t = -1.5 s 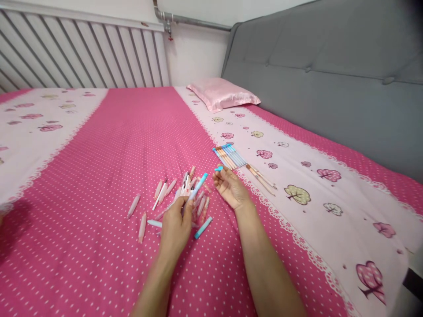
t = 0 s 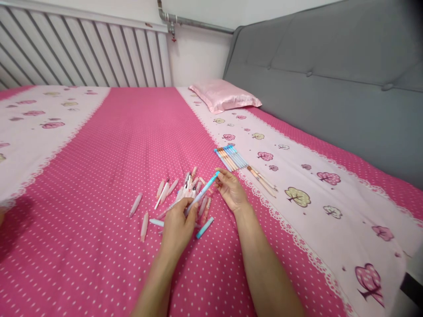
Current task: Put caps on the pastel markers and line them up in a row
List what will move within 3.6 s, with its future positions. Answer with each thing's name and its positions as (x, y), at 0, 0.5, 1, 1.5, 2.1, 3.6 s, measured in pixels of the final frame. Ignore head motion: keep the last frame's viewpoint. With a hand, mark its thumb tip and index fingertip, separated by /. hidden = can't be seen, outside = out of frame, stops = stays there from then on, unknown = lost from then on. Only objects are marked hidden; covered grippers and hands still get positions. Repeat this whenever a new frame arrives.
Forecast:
light blue pastel marker: (204, 190) (201, 189) (203, 190) (178, 183) (163, 186) (219, 161)
small blue marker cap: (217, 174) (210, 174) (210, 175) (169, 167) (139, 171) (212, 145)
left hand: (197, 203)/(197, 206) (195, 203)/(196, 202) (199, 206)/(199, 203) (193, 197)/(186, 197) (178, 193)/(173, 195) (184, 196)/(179, 194)
right hand: (219, 175)/(218, 169) (213, 177)/(210, 170) (212, 176)/(210, 170) (204, 186)/(204, 180) (189, 210)/(185, 203) (223, 174)/(222, 175)

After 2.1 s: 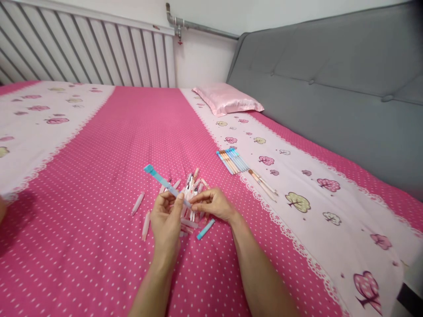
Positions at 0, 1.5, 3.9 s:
light blue pastel marker: (168, 186) (222, 163) (222, 164)
small blue marker cap: (149, 169) (218, 147) (212, 154)
right hand: (192, 210)/(188, 203) (226, 176)/(224, 177) (235, 181)/(235, 181)

